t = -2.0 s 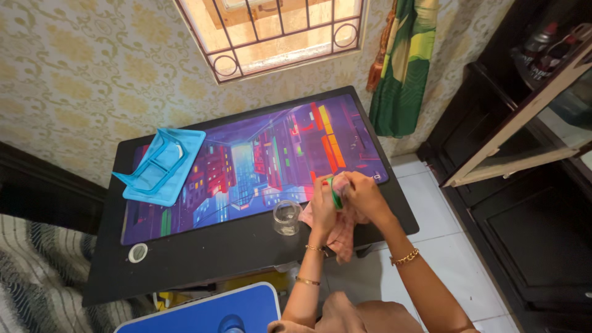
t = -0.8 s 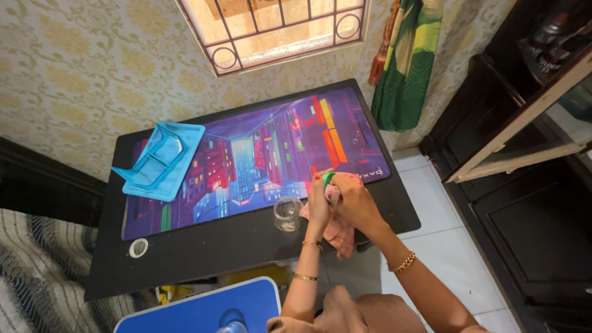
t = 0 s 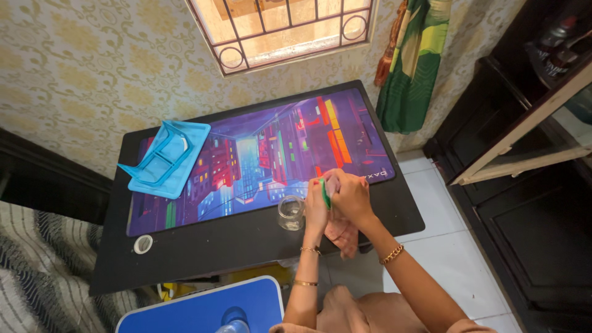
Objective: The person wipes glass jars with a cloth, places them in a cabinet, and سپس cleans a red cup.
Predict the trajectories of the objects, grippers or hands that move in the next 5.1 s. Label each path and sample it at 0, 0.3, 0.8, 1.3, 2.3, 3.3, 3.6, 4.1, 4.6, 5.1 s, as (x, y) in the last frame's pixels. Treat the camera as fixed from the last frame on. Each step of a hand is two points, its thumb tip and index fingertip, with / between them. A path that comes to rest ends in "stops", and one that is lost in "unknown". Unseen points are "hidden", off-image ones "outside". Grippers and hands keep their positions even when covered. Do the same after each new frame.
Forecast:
green jar lid: (326, 193) (325, 183) (314, 199) (296, 202) (304, 191) (316, 181) (307, 211) (295, 216) (314, 188) (317, 193)
clear round glass jar: (291, 213) (291, 213) (291, 213) (291, 213) (330, 196) (342, 187) (342, 184) (342, 192) stops
pink checked cloth: (344, 222) (342, 216) (338, 216) (335, 210) (331, 226) stops
left hand: (316, 183)/(326, 180) (315, 185)/(324, 182) (305, 191)/(312, 183) (305, 213)/(290, 191) (304, 192)/(300, 172) (314, 186)/(302, 165) (314, 187)/(310, 168) (304, 226)/(299, 209) (311, 189)/(307, 175) (319, 198)/(315, 174)
right hand: (332, 182)/(333, 179) (332, 200)/(330, 199) (338, 187)/(338, 184) (333, 199)/(337, 184) (336, 206)/(340, 175) (350, 198)/(354, 165) (355, 196)/(360, 164) (351, 201)/(358, 176) (347, 202)/(354, 172) (349, 207)/(353, 172)

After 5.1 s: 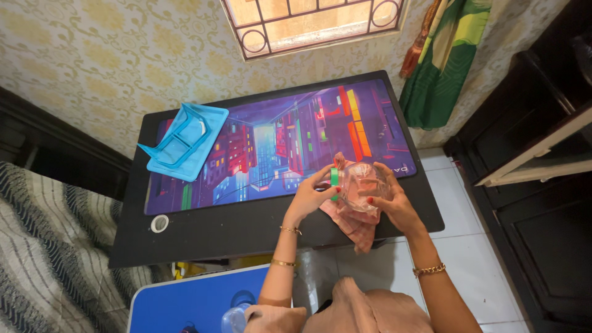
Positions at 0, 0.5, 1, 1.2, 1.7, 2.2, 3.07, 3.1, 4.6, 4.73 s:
green jar lid: (335, 184) (338, 184) (338, 189) (339, 191) (338, 191) (338, 192) (341, 179) (342, 178) (362, 193) (364, 194)
clear round glass jar: (362, 186) (367, 188) (368, 192) (368, 193) (367, 193) (367, 194) (367, 187) (369, 187) (389, 201) (390, 202)
left hand: (337, 190)/(334, 165) (340, 203)/(342, 165) (337, 208)/(338, 170) (337, 204)/(339, 170) (333, 197)/(326, 165) (336, 198)/(324, 169) (347, 186)/(342, 163) (349, 186)/(343, 161) (375, 212)/(366, 179) (377, 214)/(368, 181)
right hand: (368, 200)/(374, 165) (373, 202)/(379, 166) (374, 206)/(379, 169) (374, 207)/(378, 169) (372, 210)/(377, 170) (371, 213)/(378, 171) (379, 200)/(383, 166) (382, 195)/(384, 166) (411, 193)/(383, 201) (412, 199)/(394, 191)

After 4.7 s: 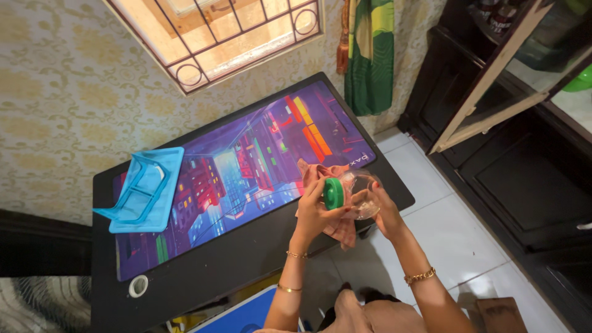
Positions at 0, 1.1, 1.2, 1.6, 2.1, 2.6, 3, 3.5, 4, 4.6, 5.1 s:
green jar lid: (333, 193) (484, 152) (517, 151) outside outside outside outside outside outside outside outside
clear round glass jar: (359, 194) (496, 180) (527, 180) outside outside outside outside outside outside outside outside
left hand: (350, 209)/(333, 180) (464, 183)/(440, 142) (495, 195)/(471, 156) outside outside outside outside outside outside outside outside
right hand: (379, 184)/(361, 182) (498, 197)/(499, 178) (523, 198)/(524, 180) outside outside outside outside outside outside outside outside

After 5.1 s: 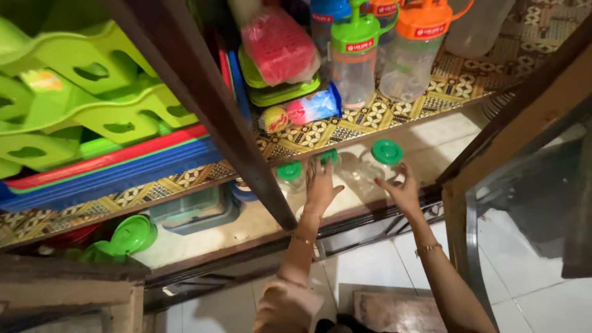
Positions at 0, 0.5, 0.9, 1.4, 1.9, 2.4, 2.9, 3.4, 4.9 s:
green jar lid: (387, 152) (359, 143) (355, 144) stops
clear round glass jar: (379, 168) (359, 157) stops
wood-framed glass cabinet door: (527, 213) (527, 213) (527, 213) (527, 213) (527, 213) (527, 213) (527, 213) (527, 213) (328, 166)
left hand: (344, 186)/(330, 153) (338, 178)/(326, 147) (337, 180)/(324, 149) (335, 183)/(323, 151) (334, 183)/(323, 153) (328, 182)/(317, 153) (324, 227)/(315, 211) (248, 256)/(234, 242) outside
right hand: (377, 181)/(399, 161) (355, 165)/(375, 144) (351, 166)/(370, 145) (352, 173)/(373, 151) (355, 174)/(373, 149) (354, 182)/(377, 156) (341, 225)/(341, 211) (295, 264)/(296, 241) (278, 183)/(290, 151)

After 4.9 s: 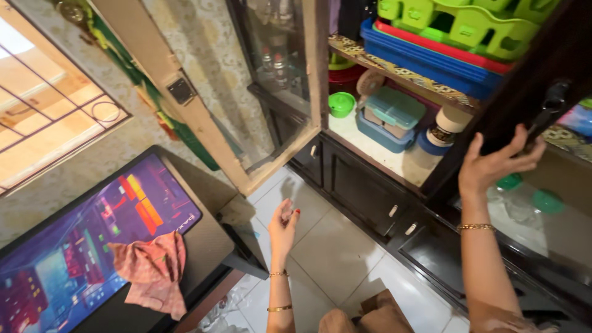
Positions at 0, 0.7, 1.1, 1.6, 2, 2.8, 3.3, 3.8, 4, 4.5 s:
pink checked cloth: (153, 272) (153, 272) (153, 272) (153, 272) (153, 272) (79, 318) outside outside outside outside
wood-framed glass cabinet door: (527, 166) (439, 196) hidden hidden hidden hidden hidden hidden hidden hidden
left hand: (297, 212)/(288, 201) (202, 264)/(188, 255) outside/(123, 330) outside outside outside outside outside outside outside
right hand: (479, 144)/(519, 130) (330, 187)/(342, 165) (243, 227)/(244, 203) (164, 302)/(156, 282) outside (60, 324)/(51, 321) outside outside outside outside

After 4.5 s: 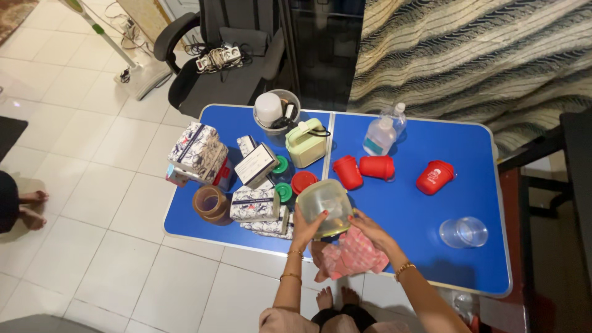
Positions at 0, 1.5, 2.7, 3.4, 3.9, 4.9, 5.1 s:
pink checked cloth: (350, 254) (387, 265) (392, 208) (411, 220) (455, 237) (548, 322) outside
yellow-green container with translucent lid: (325, 208) (434, 207) stops
glass jar with green lid: (283, 193) (282, 193) (369, 210) (401, 227) (447, 242) (584, 330) outside
left hand: (326, 213)/(305, 199) (286, 190)/(280, 182) (382, 225)/(342, 183) (418, 239)/(379, 186) (454, 262)/(434, 198) outside/(574, 272) outside
right hand: (349, 218)/(354, 210) (411, 242)/(398, 241) (406, 212)/(400, 195) (402, 206)/(411, 185) (446, 231)/(460, 212) (544, 313)/(589, 301) outside

